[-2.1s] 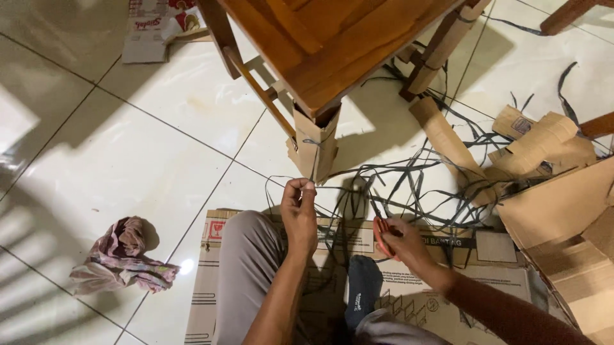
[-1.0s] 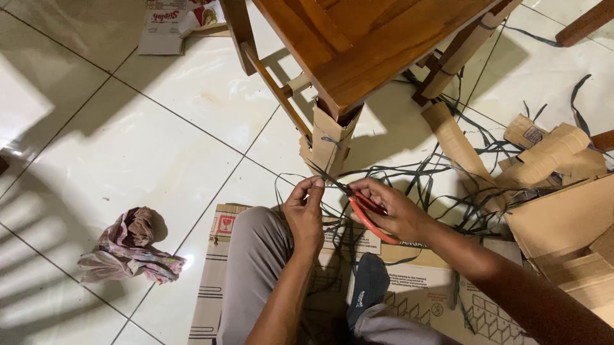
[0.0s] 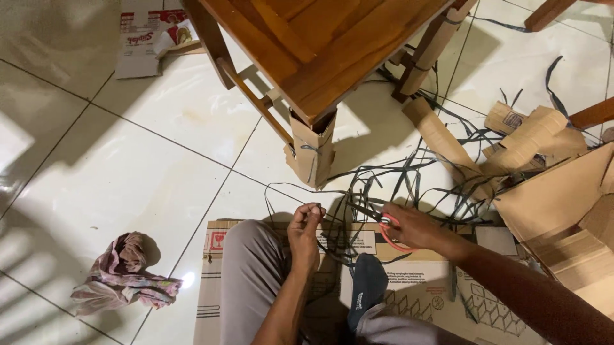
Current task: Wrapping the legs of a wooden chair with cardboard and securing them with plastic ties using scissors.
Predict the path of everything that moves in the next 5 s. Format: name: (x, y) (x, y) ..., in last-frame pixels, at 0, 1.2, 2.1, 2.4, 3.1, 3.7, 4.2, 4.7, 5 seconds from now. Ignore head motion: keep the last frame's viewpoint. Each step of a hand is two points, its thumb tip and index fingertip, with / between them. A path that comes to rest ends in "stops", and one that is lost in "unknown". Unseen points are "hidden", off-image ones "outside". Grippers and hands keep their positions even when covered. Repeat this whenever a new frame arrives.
long black plastic tie: (323, 213) (333, 187) (331, 166) (334, 170) (332, 167) (330, 170) (335, 176) (333, 177) (329, 178)
left hand: (317, 208)/(319, 206) (319, 182)/(282, 159) (324, 169)/(301, 140) (334, 167)/(305, 139) (316, 170)/(305, 136) (327, 165)/(307, 138) (329, 172)/(308, 142) (329, 167)/(301, 137) (312, 162)/(302, 132)
right hand: (388, 232)/(383, 214) (336, 184)/(341, 158) (321, 170)/(328, 161) (326, 169)/(345, 162) (313, 170)/(319, 155) (317, 169)/(327, 161) (342, 151)/(344, 157) (330, 136)/(329, 139) (332, 136)/(331, 137)

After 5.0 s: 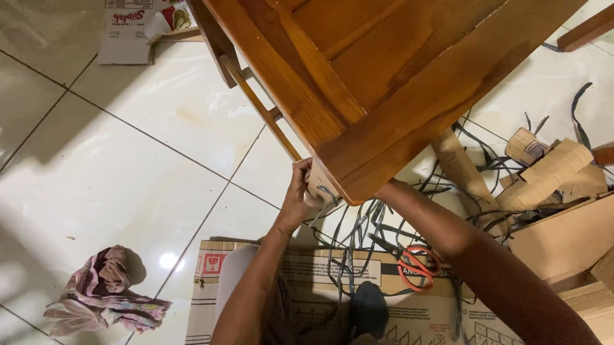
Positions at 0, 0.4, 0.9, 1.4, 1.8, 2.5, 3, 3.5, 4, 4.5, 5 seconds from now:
long black plastic tie: (343, 213) (345, 213) (342, 216) (294, 181) (293, 185) (318, 212) (331, 205) (333, 212) (332, 214) stops
left hand: (327, 196)/(317, 159) (303, 172)/(320, 169) (300, 176)/(319, 178) (279, 168)/(306, 181) (277, 177)/(296, 188) (308, 211)/(317, 210) (328, 207)/(331, 214) (331, 208)/(332, 216) (331, 209)/(330, 218) (328, 212)/(328, 220) (334, 220)/(331, 227)
right hand: (350, 163)/(348, 164) (352, 168)/(350, 166) (352, 195)/(350, 191) (333, 208)/(340, 194) (334, 204)/(343, 186) (330, 204)/(345, 183) (332, 205)/(344, 197) (344, 232)/(335, 218) (340, 243)/(327, 231) (338, 231)/(343, 228) (324, 212)/(330, 209)

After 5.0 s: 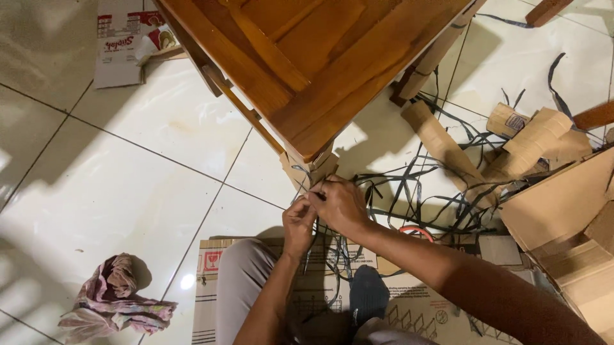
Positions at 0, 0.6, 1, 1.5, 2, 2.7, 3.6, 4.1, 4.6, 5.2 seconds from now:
left hand: (318, 204)/(317, 210) (311, 198)/(312, 194) (307, 203)/(308, 202) (309, 199)/(311, 201) (309, 198)/(309, 202) (313, 202)/(310, 205) (315, 202)/(312, 205) (309, 199)/(304, 202) stops
right hand: (308, 195)/(314, 193) (319, 194)/(316, 197) (324, 202)/(316, 198) (324, 212)/(318, 209) (318, 193)/(321, 193) (314, 196)/(316, 197) (310, 204)/(312, 200) (320, 201)/(316, 195) (309, 204)/(309, 193) (307, 201)/(309, 201)

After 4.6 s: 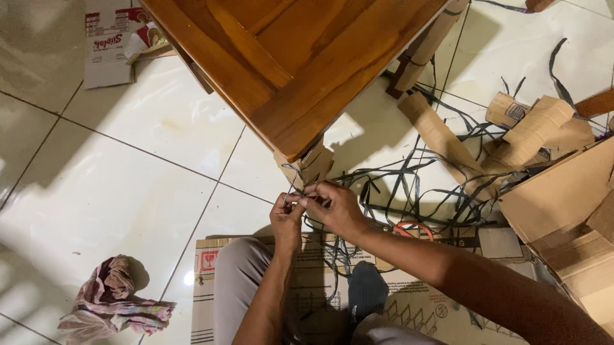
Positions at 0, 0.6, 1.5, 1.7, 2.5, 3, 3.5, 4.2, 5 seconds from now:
long black plastic tie: (299, 196) (295, 197) (304, 198) (307, 201) (298, 194) (300, 182) (299, 186) (298, 192) (304, 191)
left hand: (308, 197)/(300, 199) (308, 199)/(303, 199) (305, 199)/(301, 200) (299, 195)/(305, 200) (286, 168)/(290, 177) (274, 158)/(283, 174) (281, 188)/(290, 209) (286, 195)/(290, 197) (288, 191)/(292, 194)
right hand: (303, 202)/(304, 191) (301, 199)/(303, 198) (318, 199)/(320, 196) (324, 204)/(321, 201) (303, 209)/(312, 212) (309, 187)/(310, 191) (316, 180)/(320, 186) (320, 179)/(320, 183) (312, 189)/(317, 185)

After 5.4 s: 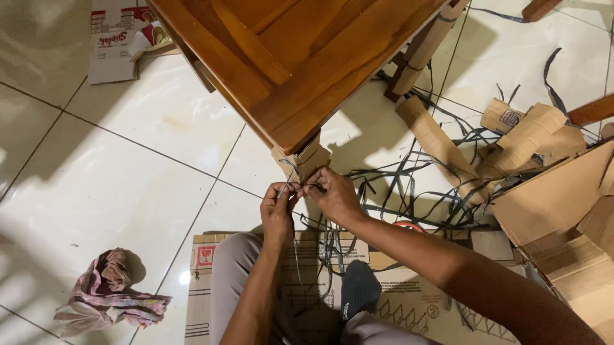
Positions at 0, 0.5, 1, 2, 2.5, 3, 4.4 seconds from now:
left hand: (286, 186)/(291, 189) (279, 186)/(286, 186) (289, 198)/(291, 185) (298, 190)/(288, 189) (300, 194)/(294, 189) stops
right hand: (307, 188)/(309, 183) (310, 190)/(307, 187) (309, 186)/(305, 183) (309, 208)/(314, 209) (314, 194)/(312, 193) (312, 189)/(310, 184) (307, 193)/(304, 191)

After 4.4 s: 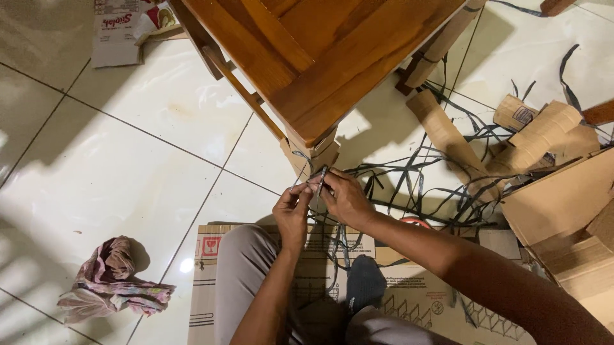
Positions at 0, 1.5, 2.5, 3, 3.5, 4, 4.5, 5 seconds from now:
orange-handled scissors: (411, 224) (411, 224) (411, 224) (411, 224) (444, 251) (429, 246) (408, 267) (345, 250)
long black plastic tie: (319, 182) (322, 189) (318, 189) (336, 201) (349, 208) (326, 193) (310, 196) (307, 200)
left hand: (309, 189)/(308, 185) (312, 185)/(316, 185) (315, 182)/(315, 180) (329, 197)/(330, 197) (343, 203)/(345, 206) (320, 196)/(323, 194) (305, 196)/(307, 196) (305, 202)/(305, 201)
right hand: (317, 186)/(314, 184) (325, 194)/(323, 192) (326, 209)/(318, 205) (369, 217)/(361, 206) (408, 245)/(402, 230) (403, 243)/(403, 222) (372, 243)/(373, 227) (345, 227)/(349, 217)

